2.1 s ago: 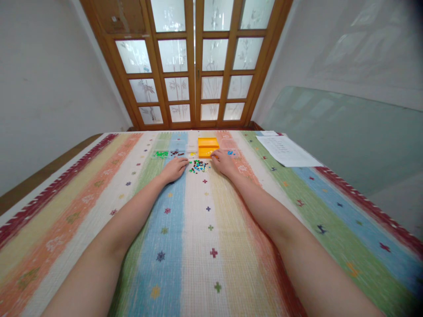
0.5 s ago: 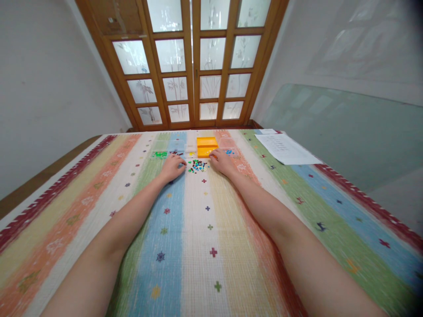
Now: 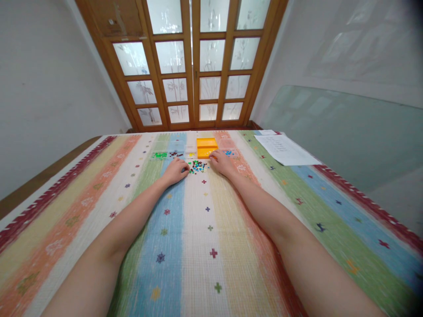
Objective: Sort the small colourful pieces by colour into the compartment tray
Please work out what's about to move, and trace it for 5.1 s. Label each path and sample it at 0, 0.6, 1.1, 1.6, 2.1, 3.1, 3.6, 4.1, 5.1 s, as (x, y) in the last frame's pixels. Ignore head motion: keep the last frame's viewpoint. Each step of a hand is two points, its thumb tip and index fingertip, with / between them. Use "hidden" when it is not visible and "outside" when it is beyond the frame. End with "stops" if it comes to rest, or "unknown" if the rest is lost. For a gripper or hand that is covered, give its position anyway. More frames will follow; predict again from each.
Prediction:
small green bead: (189, 169) (172, 157) (159, 153) hidden hidden hidden hidden hidden hidden
small blue bead: hidden hidden hidden hidden hidden hidden (207, 159) (224, 151) hidden
left hand: (189, 172)/(189, 172) (173, 160)/(175, 160) (159, 155)/(159, 151) (175, 161)/(179, 158) (179, 165)/(184, 163) (185, 168)/(189, 167) (187, 171)/(191, 170) (188, 173)/(191, 171) (188, 173)/(190, 173)
right hand: (212, 158)/(209, 159) (212, 158)/(209, 159) (212, 158)/(209, 159) (197, 168)/(196, 169) (195, 173)/(192, 172) (196, 172)/(195, 171) (209, 159)/(208, 159) (225, 152)/(224, 152) (198, 172)/(198, 172)

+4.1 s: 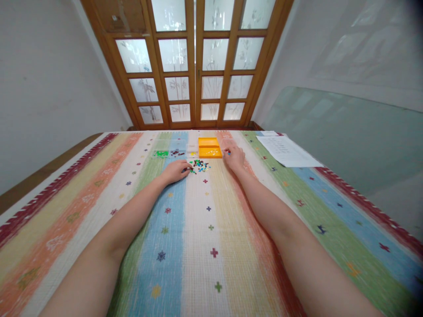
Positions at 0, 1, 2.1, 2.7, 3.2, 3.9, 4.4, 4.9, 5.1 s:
small blue bead: hidden (199, 168) (234, 151) hidden hidden hidden hidden hidden hidden
small green bead: hidden hidden hidden hidden (192, 170) (184, 163) (171, 157) (159, 152) hidden
right hand: (226, 152)/(226, 152) (200, 171)/(199, 172) (237, 150)/(235, 150) (228, 151)/(226, 151) (227, 151)/(225, 152) (225, 152)/(222, 153) (224, 153)/(222, 154) (221, 154)/(219, 154) (212, 158)/(210, 159)

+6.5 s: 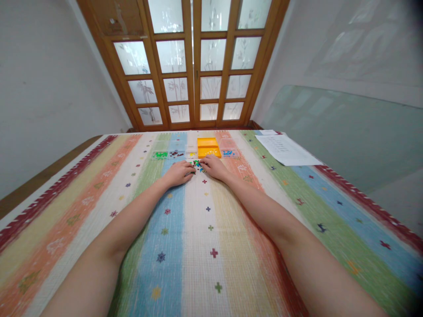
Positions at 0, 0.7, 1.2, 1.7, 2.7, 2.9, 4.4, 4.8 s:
small dark brown bead: hidden hidden hidden hidden hidden (196, 168) (176, 154) hidden
left hand: (193, 175)/(197, 173) (195, 176)/(199, 171) (195, 175)/(198, 169) (195, 174)/(198, 169) (196, 175)/(200, 170) (196, 174)/(200, 171) (177, 161)/(180, 156) (186, 168)/(190, 162)

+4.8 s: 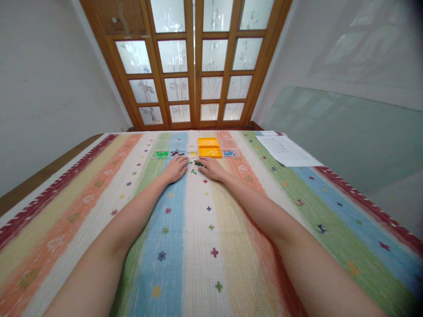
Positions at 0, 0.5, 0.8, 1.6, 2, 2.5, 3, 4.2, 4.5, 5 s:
small white bead: hidden hidden hidden hidden hidden (211, 164) (216, 153) hidden hidden hidden
small white bead: hidden hidden hidden hidden hidden hidden hidden hidden (207, 171) (213, 155)
left hand: (187, 168)/(191, 161) (189, 169)/(192, 164) (195, 175)/(199, 166) (192, 170)/(194, 167) (191, 170)/(193, 168) (190, 171)/(191, 170) (190, 170)/(191, 170) (187, 168)/(189, 168) stops
right hand: (198, 168)/(195, 162) (199, 162)/(194, 163) (202, 159)/(197, 161) (202, 159)/(197, 162) (204, 159)/(199, 162) (213, 166)/(212, 166) (217, 155)/(215, 156) (213, 175)/(213, 174) (211, 174)/(211, 174) (213, 157)/(214, 158)

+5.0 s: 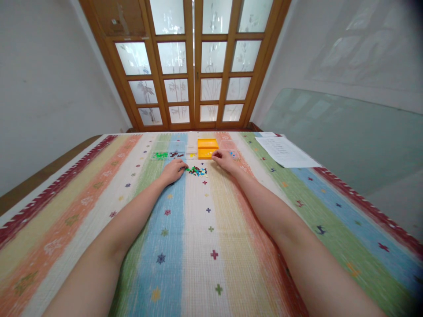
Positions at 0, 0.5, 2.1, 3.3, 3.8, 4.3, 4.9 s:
right hand: (212, 158)/(213, 159) (217, 152)/(216, 146) (212, 160)/(209, 160) (205, 164)/(202, 164) (201, 170)/(195, 170) (201, 171)/(197, 172) (203, 164)/(201, 168)

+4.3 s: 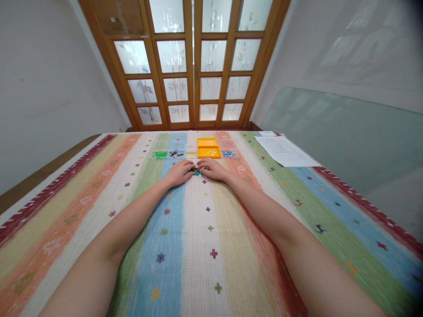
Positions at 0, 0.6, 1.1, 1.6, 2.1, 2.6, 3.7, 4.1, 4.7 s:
small dark brown bead: hidden (195, 167) (183, 157) (176, 154) hidden hidden hidden hidden hidden
small dark brown bead: hidden hidden hidden hidden hidden hidden (196, 167) (178, 154) hidden
left hand: (193, 173)/(197, 169) (194, 173)/(199, 169) (183, 163)/(187, 160) (176, 162)/(179, 155) (196, 175)/(201, 170) (194, 173)/(199, 169) (193, 171)/(198, 168) (178, 158)/(182, 153) (178, 161)/(181, 155)
right hand: (200, 170)/(196, 171) (202, 164)/(200, 167) (202, 164)/(201, 168) (202, 164)/(201, 168) (203, 162)/(202, 166) (203, 162)/(202, 166) (203, 162)/(203, 167) (204, 164)/(202, 167) (203, 170)/(200, 170)

